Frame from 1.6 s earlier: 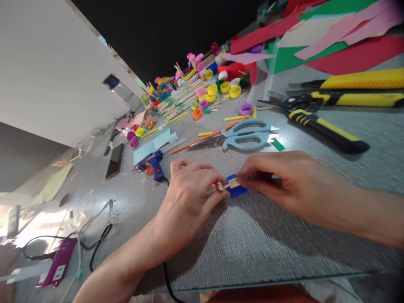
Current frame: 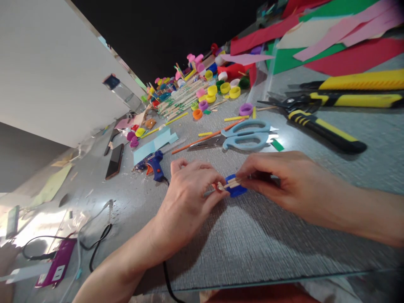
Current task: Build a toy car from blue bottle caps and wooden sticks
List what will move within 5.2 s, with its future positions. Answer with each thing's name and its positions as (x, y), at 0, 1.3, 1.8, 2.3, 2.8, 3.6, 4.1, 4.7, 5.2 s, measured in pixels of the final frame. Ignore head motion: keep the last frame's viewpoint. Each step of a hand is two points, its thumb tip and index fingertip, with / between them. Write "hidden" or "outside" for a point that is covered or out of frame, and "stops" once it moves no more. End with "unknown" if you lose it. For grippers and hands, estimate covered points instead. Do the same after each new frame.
toy car of blue bottle caps and sticks: (230, 187) (231, 184) (214, 192) (214, 192) (213, 185) (212, 184) (212, 184) (209, 179) (225, 174)
left hand: (228, 190)/(226, 189) (229, 192)/(227, 184) (208, 181)/(201, 154) (171, 195)/(171, 173) (199, 202)/(195, 188) (164, 172)/(170, 172) (169, 173)/(173, 173) (174, 180)/(175, 179) (174, 182)/(176, 181)
right hand: (245, 180)/(245, 186) (246, 190)/(244, 178) (247, 181)/(241, 171) (244, 204)/(233, 170) (237, 188)/(234, 171) (265, 139)/(264, 144) (265, 137)/(268, 142) (211, 167)/(230, 170) (222, 153)/(233, 155)

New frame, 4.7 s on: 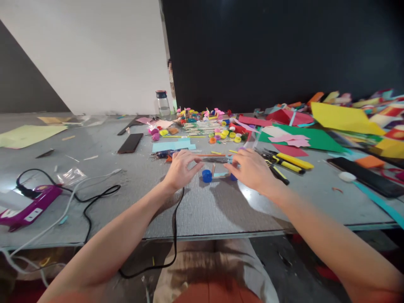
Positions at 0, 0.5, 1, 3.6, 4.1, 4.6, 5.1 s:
toy car of blue bottle caps and sticks: (217, 175) (223, 180) (224, 180) (219, 175) stops

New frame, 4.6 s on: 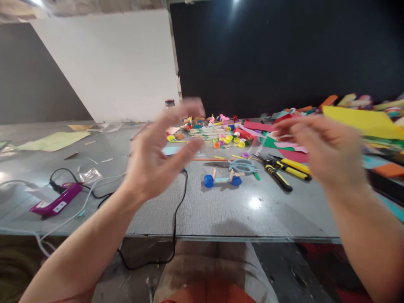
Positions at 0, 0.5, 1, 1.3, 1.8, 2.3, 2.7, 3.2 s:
light blue scissors: (235, 166) (235, 166) (235, 166) (235, 166) (233, 165) (234, 163) (236, 162) (242, 153)
left hand: (200, 156)/(201, 137) (209, 186)/(209, 179) (206, 183)/(207, 174) (209, 184)/(209, 173) (197, 165)/(198, 167) (204, 174)/(203, 170) (207, 177)/(206, 172) (205, 173)/(204, 170)
right hand: (288, 132)/(278, 130) (252, 152)/(250, 157) (236, 184)/(235, 174) (236, 183)/(235, 175) (244, 170)/(245, 172) (242, 168)/(241, 163) (241, 168)/(242, 164) (244, 163)/(243, 158)

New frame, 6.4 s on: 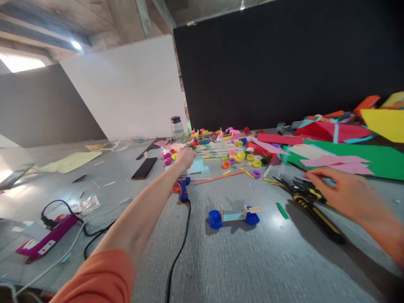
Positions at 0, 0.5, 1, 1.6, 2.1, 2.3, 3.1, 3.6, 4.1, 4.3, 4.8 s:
toy car of blue bottle caps and sticks: (234, 217) (234, 217) (235, 205) (238, 192) stops
light blue paper sheet: (197, 167) (202, 148) (198, 161) (232, 249) (233, 245) (235, 247) (236, 245) (236, 274) (238, 270) (226, 264) (224, 259)
left hand: (200, 155)/(199, 150) (195, 134)/(198, 134) (192, 140)/(194, 141) (239, 224)/(237, 226) (240, 224)/(243, 226) (240, 223)/(241, 227) (240, 216)/(241, 217) (246, 227)/(246, 235) (239, 227)/(240, 233) (234, 228)/(236, 235) (228, 225)/(231, 232)
right hand: (307, 176)/(308, 178) (261, 228)/(250, 198) (254, 211)/(245, 188) (255, 208)/(252, 208) (249, 218)/(256, 226) (248, 218)/(256, 228) (249, 216)/(253, 219) (248, 220)/(253, 227) (275, 178)/(279, 184) (253, 167)/(257, 169) (236, 168)/(236, 164)

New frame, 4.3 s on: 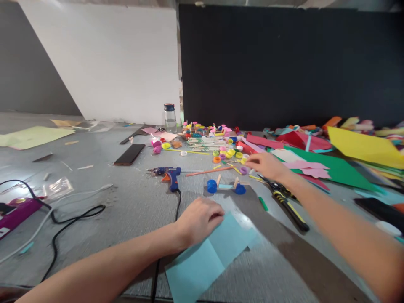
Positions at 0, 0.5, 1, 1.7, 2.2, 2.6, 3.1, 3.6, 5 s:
light blue paper sheet: (211, 250) (210, 246) (214, 235) stops
long wooden stick: hidden hidden hidden hidden hidden (202, 131) (305, 173) (343, 190) (331, 160)
left hand: (222, 217)/(223, 224) (216, 215)/(218, 221) (212, 192)/(214, 195) (207, 149)/(206, 146) unknown
right hand: (243, 163)/(245, 166) (225, 164)/(225, 160) unknown

